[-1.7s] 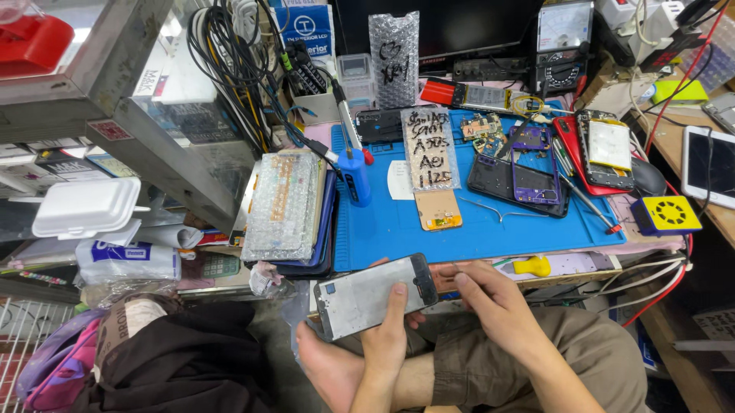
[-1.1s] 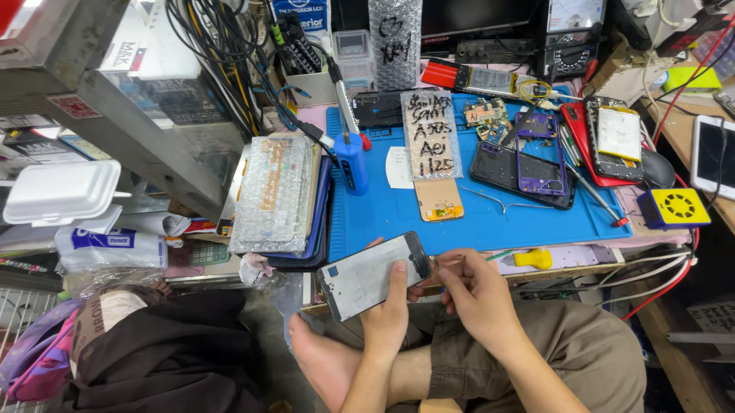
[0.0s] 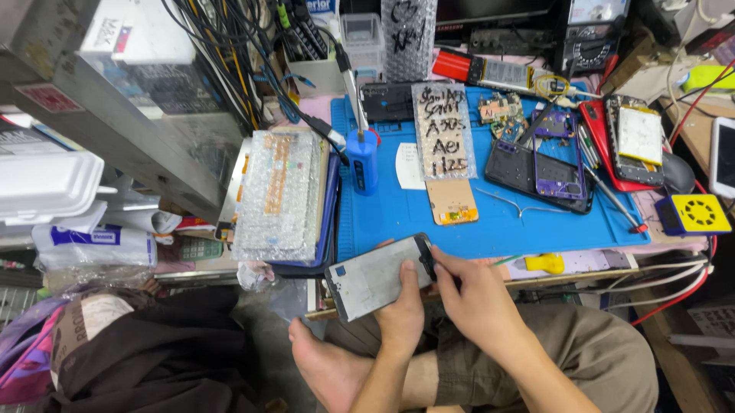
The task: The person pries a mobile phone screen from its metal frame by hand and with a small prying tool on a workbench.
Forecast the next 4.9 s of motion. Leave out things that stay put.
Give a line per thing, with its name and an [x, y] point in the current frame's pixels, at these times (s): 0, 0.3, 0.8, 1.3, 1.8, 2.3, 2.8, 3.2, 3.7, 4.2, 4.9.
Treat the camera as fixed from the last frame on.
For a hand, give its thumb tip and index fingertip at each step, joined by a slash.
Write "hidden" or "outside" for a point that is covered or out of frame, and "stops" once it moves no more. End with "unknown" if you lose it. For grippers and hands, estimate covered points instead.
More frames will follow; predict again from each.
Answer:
small green-handled prying tool: hidden hidden [479, 275] [464, 291] [463, 292] hidden hidden hidden hidden [452, 254] [462, 254]
left hand: [407, 266]/[389, 246] [408, 263]/[391, 244] [417, 265]/[400, 242] [413, 260]/[395, 240] [415, 259]/[397, 241] [414, 261]/[399, 242] [413, 262]/[398, 243] [413, 262]/[402, 246] [414, 260]/[400, 241] stops
right hand: [438, 272]/[433, 253] [439, 269]/[431, 246] [473, 281]/[471, 267] [460, 297]/[455, 273] [459, 300]/[457, 276] [457, 284]/[450, 269] [445, 263]/[441, 241] [457, 252]/[437, 227] [455, 268]/[445, 249] [444, 263]/[445, 248] [441, 252]/[435, 242]

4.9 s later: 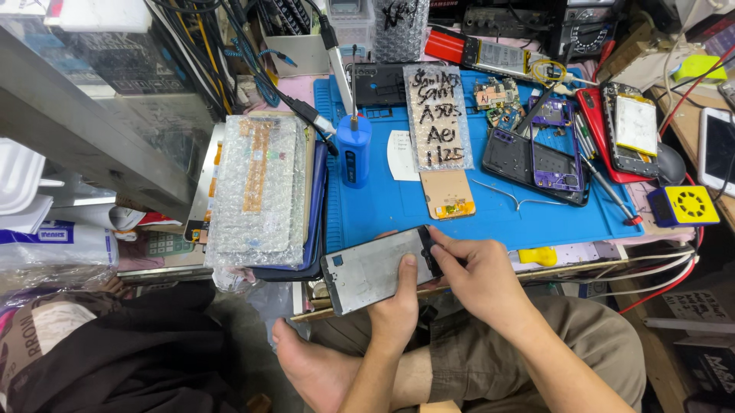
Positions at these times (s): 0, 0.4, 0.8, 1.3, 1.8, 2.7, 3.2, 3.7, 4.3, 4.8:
silver and black phone frame: [381, 271] [383, 269] [384, 269] [389, 275] [380, 267] [425, 321] [455, 338] [439, 306] stops
small green-handled prying tool: [458, 248] [465, 248] [471, 247] [455, 254] [458, 243] [534, 288] [505, 268] [479, 276] [471, 256] [480, 247]
left hand: [409, 255]/[394, 233] [409, 258]/[393, 238] [411, 257]/[393, 234] [419, 260]/[403, 233] [408, 261]/[405, 246] [471, 318]/[435, 269] [466, 324]/[469, 296] [440, 288]/[448, 267] [437, 286]/[447, 269] [435, 282]/[444, 265]
right hand: [436, 247]/[429, 236] [445, 253]/[439, 236] [475, 259]/[461, 232] [455, 267]/[451, 245] [484, 262]/[457, 237] [508, 296]/[499, 292] [487, 278]/[477, 275] [478, 282]/[474, 259] [482, 270]/[469, 249] [492, 263]/[475, 240]

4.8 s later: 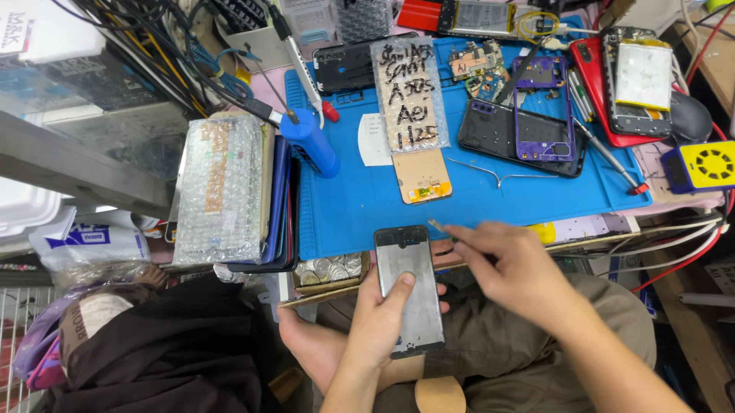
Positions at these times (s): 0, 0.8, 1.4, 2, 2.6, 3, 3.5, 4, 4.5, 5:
silver and black phone frame: [410, 290] [406, 291] [407, 293] [405, 298] [401, 294] [409, 292] [405, 292] [397, 294] [397, 295] [393, 288]
small green-handled prying tool: [451, 234] [431, 239] [434, 240] [437, 241] hidden hidden hidden hidden hidden hidden
left hand: [407, 272]/[420, 253] [409, 274]/[424, 258] [407, 276]/[416, 252] [400, 278]/[399, 250] [399, 278]/[393, 252] stops
right hand: [464, 250]/[446, 227] [459, 260]/[428, 236] [445, 260]/[427, 230] [464, 268]/[435, 230] [437, 257]/[409, 231] [423, 260]/[409, 229] [426, 261]/[407, 232] [425, 258]/[398, 225] [431, 247]/[384, 225] [408, 262]/[372, 225]

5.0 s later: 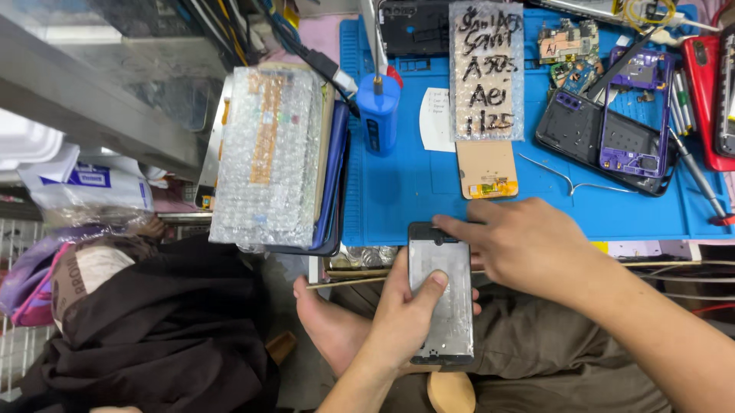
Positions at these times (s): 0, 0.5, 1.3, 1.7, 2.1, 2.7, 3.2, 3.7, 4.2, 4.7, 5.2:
silver and black phone frame: [441, 293] [442, 300] [486, 310] [538, 353] [577, 389] [561, 387] [567, 381] [569, 377] [572, 379] stops
small green-handled prying tool: hidden hidden [547, 284] [607, 326] [593, 354] [563, 340] [563, 337] [564, 330] stops
left hand: [445, 274]/[444, 249] [446, 278]/[448, 257] [501, 299]/[493, 254] [540, 324]/[515, 267] [594, 355]/[595, 337] [541, 323]/[558, 311] [543, 318]/[560, 311] [549, 314]/[559, 308] [549, 316]/[556, 310] [548, 313]/[552, 309] [556, 325]/[569, 315]
right hand: [465, 267]/[426, 219] [460, 254]/[413, 227] [507, 288]/[496, 275] [561, 324]/[557, 332] [550, 368]/[573, 363] [521, 337]/[532, 342] [525, 334]/[533, 336] [529, 330]/[541, 335] stops

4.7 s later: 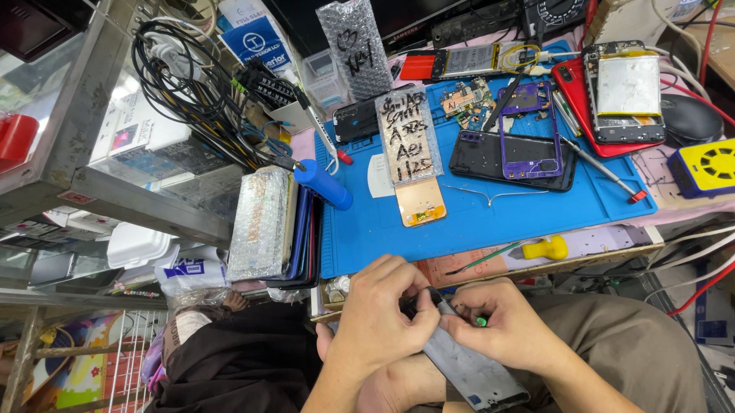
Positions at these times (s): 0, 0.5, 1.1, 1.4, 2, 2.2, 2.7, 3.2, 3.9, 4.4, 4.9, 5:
silver and black phone frame: [467, 353] [470, 353] [470, 343] [475, 339] [470, 343] [473, 331] [464, 326] [417, 284] [373, 297] [370, 308] [368, 299] [365, 295]
small green-handled prying tool: [479, 321] [482, 318] [494, 300] [495, 296] [491, 298] [504, 291] [501, 292] [484, 287] [441, 283] hidden hidden hidden
left hand: [419, 298]/[417, 293] [422, 304]/[423, 294] [421, 287]/[420, 280] [422, 286]/[424, 279] [424, 282]/[406, 281] [389, 286]/[390, 258] [397, 267]/[406, 266] [442, 351]/[396, 291] [402, 289]/[373, 257] [394, 290]/[370, 269] stops
right hand: [445, 324]/[467, 332] [449, 324]/[464, 332] [456, 306]/[458, 307] [460, 304]/[459, 303] [457, 306]/[465, 314] [466, 294]/[464, 297] [465, 292]/[465, 296] [447, 293]/[458, 290] [443, 286]/[436, 267] [421, 298]/[420, 278] [415, 290]/[414, 273] [420, 292]/[419, 274]

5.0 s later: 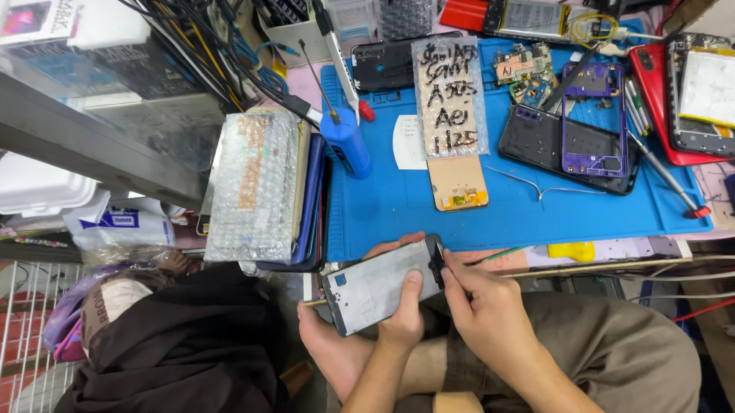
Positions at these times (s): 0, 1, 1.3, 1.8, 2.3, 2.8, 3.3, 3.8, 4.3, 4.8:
silver and black phone frame: [385, 285] [389, 288] [388, 287] [396, 275] [392, 270] stops
small green-handled prying tool: hidden [448, 256] [459, 260] [487, 263] [488, 244] [489, 249] [478, 245] [467, 241] [465, 247] [471, 242]
left hand: [417, 277]/[398, 250] [418, 279]/[401, 250] [419, 282]/[405, 243] [417, 266]/[390, 240] [412, 265]/[388, 239] stops
right hand: [451, 286]/[449, 265] [453, 277]/[447, 253] [482, 286]/[458, 252] [496, 282]/[473, 256] [480, 266]/[458, 240] [499, 270]/[464, 241] [483, 267]/[453, 239] [470, 265]/[449, 236] [459, 269]/[430, 235] [485, 251]/[461, 234]

